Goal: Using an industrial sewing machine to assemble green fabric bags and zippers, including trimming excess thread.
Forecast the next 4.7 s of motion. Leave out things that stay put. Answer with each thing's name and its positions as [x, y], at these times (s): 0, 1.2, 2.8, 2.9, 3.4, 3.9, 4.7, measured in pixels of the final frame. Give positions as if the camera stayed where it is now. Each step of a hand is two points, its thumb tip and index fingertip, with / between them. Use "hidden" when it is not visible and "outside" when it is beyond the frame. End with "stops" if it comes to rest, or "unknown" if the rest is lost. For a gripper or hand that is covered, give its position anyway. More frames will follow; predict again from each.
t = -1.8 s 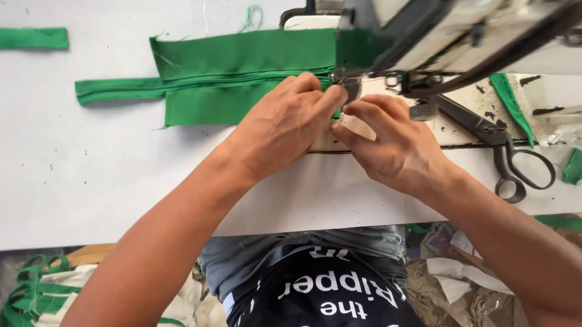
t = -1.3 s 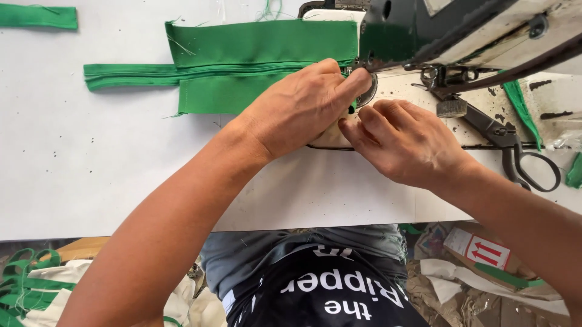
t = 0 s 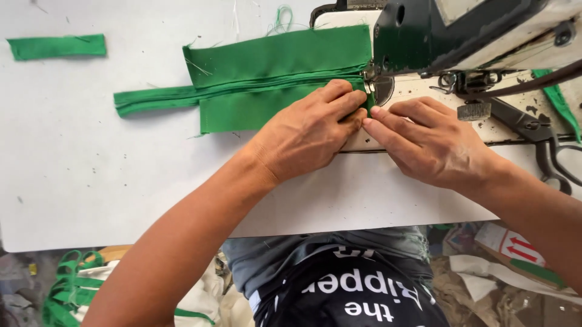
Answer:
green fabric panel with zipper: [277, 82] [283, 57] [309, 161] [310, 178] [272, 207] [247, 217] [194, 180]
large black scissors: [537, 132] [537, 132] [537, 132] [537, 132] [530, 143] [340, 221] hidden
left hand: [360, 120]/[352, 122] [350, 119]/[366, 97] [316, 102]/[305, 116] [311, 99]/[317, 110] [281, 178]/[251, 142] [279, 215]/[257, 172] [235, 183]/[189, 124]
right hand: [384, 131]/[368, 124] [392, 180]/[404, 137] outside outside [565, 186]/[555, 159] [380, 258]/[377, 250] unknown

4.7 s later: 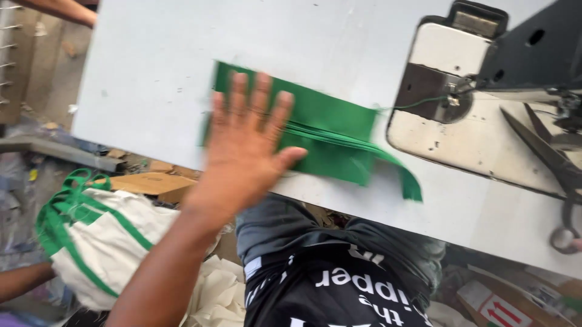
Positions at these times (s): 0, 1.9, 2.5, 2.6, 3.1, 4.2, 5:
green fabric panel with zipper: [291, 129] [344, 157] stops
short green fabric strip: hidden [224, 3] outside outside stops
long green fabric strip: hidden outside outside outside [567, 238] [536, 218] [430, 214]
left hand: [308, 148]/[289, 82] [210, 59]/[212, 61] outside outside [524, 233]/[512, 234] [467, 237]/[468, 227] [423, 221]/[441, 210]

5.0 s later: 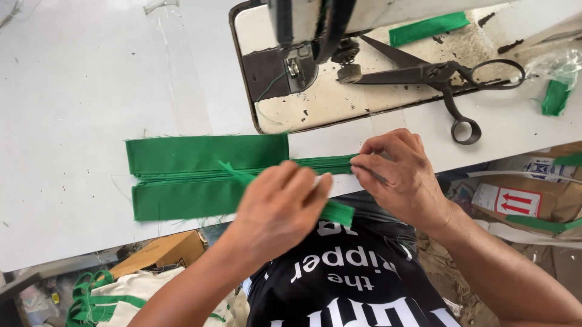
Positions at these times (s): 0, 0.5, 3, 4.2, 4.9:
long green fabric strip: [289, 193] [292, 197] [229, 49] stops
small clear plastic bag: [551, 65] hidden [573, 60] [472, 128] [486, 146]
left hand: [321, 188]/[325, 173] [327, 182]/[324, 184] [306, 264]/[313, 242] [447, 133]/[453, 121] [453, 149]/[445, 134]
right hand: [353, 166]/[353, 164] [356, 168]/[358, 163] [576, 79]/[581, 74] [487, 138]/[481, 127] [475, 149]/[478, 146]

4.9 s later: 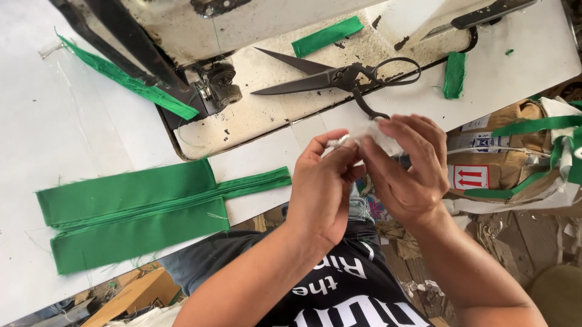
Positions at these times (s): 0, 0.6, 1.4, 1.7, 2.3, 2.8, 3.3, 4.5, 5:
green fabric panel with zipper: [135, 216] [135, 216] [135, 216] [135, 216] [135, 216] [135, 216] [135, 216] [135, 216] [83, 187]
small clear plastic bag: [368, 139] [374, 171] [386, 185] [397, 201] [367, 241] hidden hidden hidden hidden
small metal zipper slider: hidden hidden hidden hidden [350, 181] [283, 192] [261, 259] [261, 262] [231, 234]
left hand: [353, 145]/[346, 132] [378, 183]/[365, 159] [384, 185]/[381, 205] [399, 208]/[403, 206] [323, 226]/[332, 219] [174, 243]/[167, 232] [268, 256]/[273, 255] [249, 253]/[260, 251] [233, 224]/[239, 221]
right hand: [365, 142]/[363, 140] [376, 192]/[380, 179] [409, 187]/[419, 187] [480, 186]/[480, 181] [355, 188]/[355, 171] [289, 196]/[281, 191] [266, 264]/[255, 260] [265, 268]/[259, 263] [224, 245]/[222, 244]

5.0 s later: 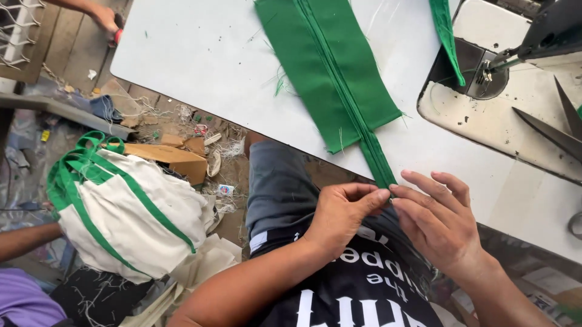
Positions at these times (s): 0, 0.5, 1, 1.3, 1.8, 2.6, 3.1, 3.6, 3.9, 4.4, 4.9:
green fabric panel with zipper: [329, 64] [340, 85] [337, 86] [337, 84] [336, 87] [337, 87] [326, 60] [328, 52] [330, 54] [339, 56] [340, 50]
small metal zipper slider: [391, 198] [405, 212] [406, 209] [407, 210] [405, 209] [382, 234] [368, 206] [365, 195] [367, 196] [372, 193] [369, 192]
left hand: [391, 191]/[386, 191] [401, 205]/[400, 207] [406, 208]/[401, 208] [404, 207]/[394, 205] [402, 211]/[390, 208] [375, 225]/[360, 217] [360, 200]/[346, 199] [359, 193]/[348, 193] [360, 193]/[348, 191] [366, 188]/[355, 187] [364, 187]/[353, 187]
right hand: [396, 202]/[394, 201] [409, 212]/[408, 213] [411, 211]/[411, 210] [412, 213]/[413, 212] [408, 215]/[411, 213] [385, 219]/[398, 229] [370, 193]/[371, 205] [371, 190]/[372, 201] [375, 189]/[377, 201] [380, 188]/[382, 199] [373, 185]/[382, 194]

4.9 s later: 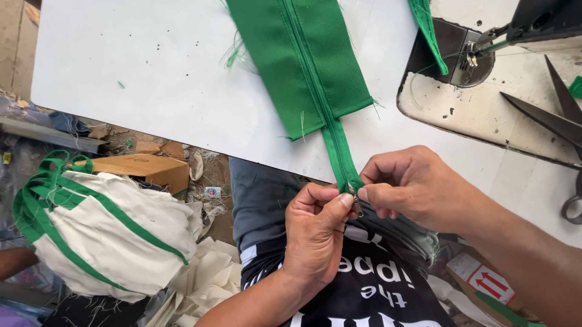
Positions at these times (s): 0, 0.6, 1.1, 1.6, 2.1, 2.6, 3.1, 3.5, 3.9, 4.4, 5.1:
green fabric panel with zipper: [302, 50] [305, 53] [307, 52] [333, 64] [336, 71] [344, 78] [352, 85] [359, 90] [374, 109] [366, 104] [348, 71]
small metal zipper slider: [356, 202] [351, 193] [388, 189] [434, 186] [427, 182] [422, 186] [419, 192] [420, 191] [420, 190] [421, 189] hidden
left hand: [350, 197]/[337, 198] [344, 192]/[333, 192] [375, 184]/[363, 189] [428, 198]/[407, 185] [413, 193]/[418, 175] [407, 198]/[404, 188] [401, 202]/[412, 194] [405, 204]/[405, 194] [411, 207]/[394, 200] [409, 218]/[411, 199] [417, 171]/[407, 184]
right hand: [359, 193]/[370, 203] [359, 189]/[368, 203] [406, 198]/[399, 189] [443, 194]/[446, 189] [436, 186]/[437, 186] [427, 186]/[429, 181] [430, 188]/[422, 185] [429, 202]/[421, 199] [435, 176]/[449, 206] [429, 187]/[432, 178] [461, 192]/[454, 186]

